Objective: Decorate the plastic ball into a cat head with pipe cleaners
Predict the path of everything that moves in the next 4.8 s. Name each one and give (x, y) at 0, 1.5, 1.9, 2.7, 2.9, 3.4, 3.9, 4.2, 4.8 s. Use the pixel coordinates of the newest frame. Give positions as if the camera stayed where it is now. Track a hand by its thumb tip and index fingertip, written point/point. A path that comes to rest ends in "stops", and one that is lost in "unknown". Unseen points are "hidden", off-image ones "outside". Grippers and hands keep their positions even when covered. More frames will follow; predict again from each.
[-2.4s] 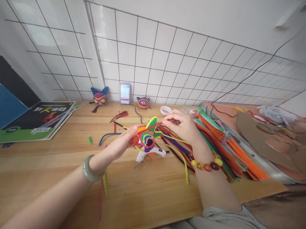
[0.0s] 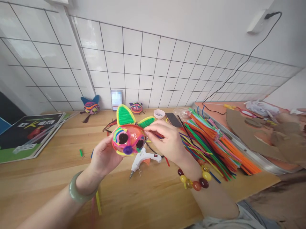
left hand: (116, 133)/(123, 133) (113, 131)/(123, 126) (115, 136)/(126, 128) (117, 139)/(126, 131) (116, 140)/(127, 133) (115, 134)/(128, 131) (118, 134)/(128, 130) (120, 136)/(127, 128) (119, 134)/(127, 126)
right hand: (148, 130)/(143, 133) (145, 133)/(134, 127) (150, 132)/(137, 126) (149, 132)/(143, 131) (149, 132)/(144, 131) (150, 132)/(143, 129) (149, 133)/(145, 126) (150, 131)/(140, 128) (150, 131)/(140, 128)

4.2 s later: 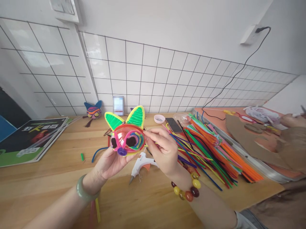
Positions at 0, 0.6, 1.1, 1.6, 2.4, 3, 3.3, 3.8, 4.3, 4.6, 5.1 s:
pipe cleaner cat head ball with green ears: (128, 139) (128, 137) (129, 136) (130, 136) (135, 133) (136, 133) (137, 132) (136, 132) (139, 135) stops
red pipe cleaner: (143, 132) (143, 131) (144, 131) (146, 131) (147, 127) (139, 123) (138, 125) (137, 126) (140, 143) stops
left hand: (121, 140)/(128, 133) (121, 139)/(128, 131) (122, 137)/(128, 129) (120, 138)/(127, 131) (122, 137)/(123, 127) (125, 138)/(125, 124) (128, 139)/(126, 122) (129, 140)/(128, 123) (137, 149)/(132, 129) stops
right hand: (150, 136)/(140, 133) (149, 136)/(140, 133) (149, 135)/(141, 132) (149, 134)/(142, 131) (150, 136)/(144, 126) (145, 135)/(146, 123) (147, 132)/(144, 123) (149, 131)/(144, 123) (145, 134)/(144, 127) (143, 132)/(145, 128) (143, 136)/(144, 127)

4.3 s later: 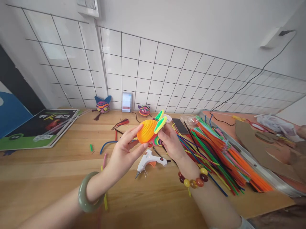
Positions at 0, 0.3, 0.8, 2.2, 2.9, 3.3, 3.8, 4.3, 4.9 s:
pipe cleaner cat head ball with green ears: (150, 131) (150, 132) (149, 131) (146, 136) (150, 133) stops
red pipe cleaner: (151, 139) (151, 140) (150, 139) (155, 125) (154, 134) (155, 134) (151, 140) hidden hidden
left hand: (148, 145)/(144, 126) (148, 145)/(144, 126) (147, 144)/(144, 125) (133, 141)/(137, 134) (142, 146)/(141, 127) (144, 145)/(143, 126) stops
right hand: (157, 131)/(154, 125) (155, 129)/(155, 125) (155, 132)/(154, 125) (147, 149)/(156, 126) (157, 134)/(156, 126) (156, 133)/(156, 124) (155, 134)/(153, 124) stops

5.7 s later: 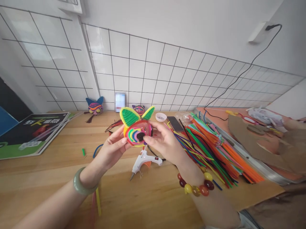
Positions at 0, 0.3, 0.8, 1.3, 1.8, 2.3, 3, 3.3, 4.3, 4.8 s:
pipe cleaner cat head ball with green ears: (138, 131) (136, 131) (136, 131) (126, 135) (123, 133) (120, 133) (121, 130) (123, 130) (134, 125) (132, 126)
red pipe cleaner: (146, 141) (150, 144) (152, 155) (147, 153) (147, 151) (147, 151) (145, 153) (145, 153) (142, 150) (138, 150)
left hand: (128, 138)/(128, 124) (125, 137)/(129, 127) (125, 135)/(129, 130) (114, 138)/(125, 131) (114, 136)/(126, 129) (109, 137)/(126, 131) (113, 137)/(128, 129) (115, 138)/(127, 129) (124, 133)/(125, 120) (123, 131)/(127, 121)
right hand: (143, 137)/(143, 122) (140, 142)/(143, 121) (139, 142)/(143, 123) (146, 142)/(137, 125) (145, 141)/(139, 122) (144, 141)/(142, 128) (144, 142)/(135, 129) (145, 141)/(136, 130) (141, 136)/(139, 139) (136, 140)/(134, 137)

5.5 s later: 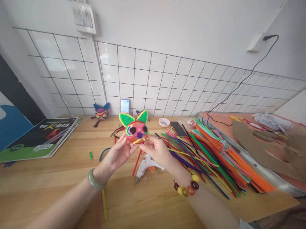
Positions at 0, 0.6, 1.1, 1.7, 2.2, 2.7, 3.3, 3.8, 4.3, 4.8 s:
pipe cleaner cat head ball with green ears: (136, 132) (136, 131) (132, 132) (124, 131) (123, 132) (125, 134) (127, 133) stops
red pipe cleaner: (140, 155) (139, 155) (146, 152) (174, 129) hidden hidden hidden hidden hidden hidden
left hand: (129, 137)/(131, 127) (128, 137)/(130, 127) (122, 132)/(130, 126) (119, 128)/(125, 124) (118, 130)/(124, 126) (119, 131)/(125, 128) (119, 129)/(128, 127) (125, 131)/(127, 127) stops
right hand: (138, 146)/(136, 139) (138, 146)/(136, 139) (143, 143)/(138, 134) (183, 137)/(179, 137) (167, 124)/(168, 121) (164, 124)/(165, 122) (164, 123)/(165, 121) (165, 121)/(167, 119) (165, 121)/(166, 120) (165, 119)/(166, 118)

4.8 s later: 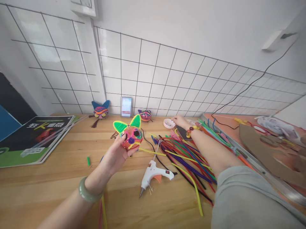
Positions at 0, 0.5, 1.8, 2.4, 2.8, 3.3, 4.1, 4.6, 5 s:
pipe cleaner cat head ball with green ears: (131, 137) (135, 137) (141, 143) (141, 143) (132, 136) (129, 134) stops
left hand: (128, 135)/(131, 130) (135, 140)/(134, 132) (145, 150)/(143, 134) (142, 145)/(141, 137) (129, 133)/(132, 130) (129, 135)/(129, 129) (130, 136)/(129, 131) stops
right hand: (169, 119)/(169, 118) (161, 127)/(161, 126) (148, 149)/(143, 149) (146, 150)/(144, 151) (172, 119)/(172, 120) (168, 123)/(169, 120) (167, 123)/(169, 121) unknown

